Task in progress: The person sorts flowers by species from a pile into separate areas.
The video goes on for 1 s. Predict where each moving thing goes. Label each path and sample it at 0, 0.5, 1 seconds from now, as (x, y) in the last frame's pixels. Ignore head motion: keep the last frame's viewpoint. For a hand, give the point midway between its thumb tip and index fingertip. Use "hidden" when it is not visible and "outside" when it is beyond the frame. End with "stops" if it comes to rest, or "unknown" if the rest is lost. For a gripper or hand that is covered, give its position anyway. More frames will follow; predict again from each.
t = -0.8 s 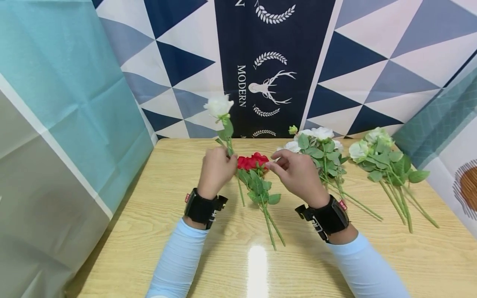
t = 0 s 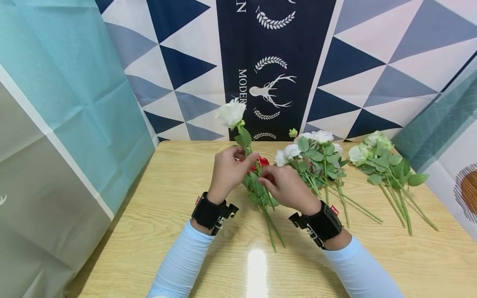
white rose with green stem: (244, 137) (250, 147) hidden
left hand: (263, 156) (273, 156) unknown
right hand: (267, 180) (279, 175) unknown

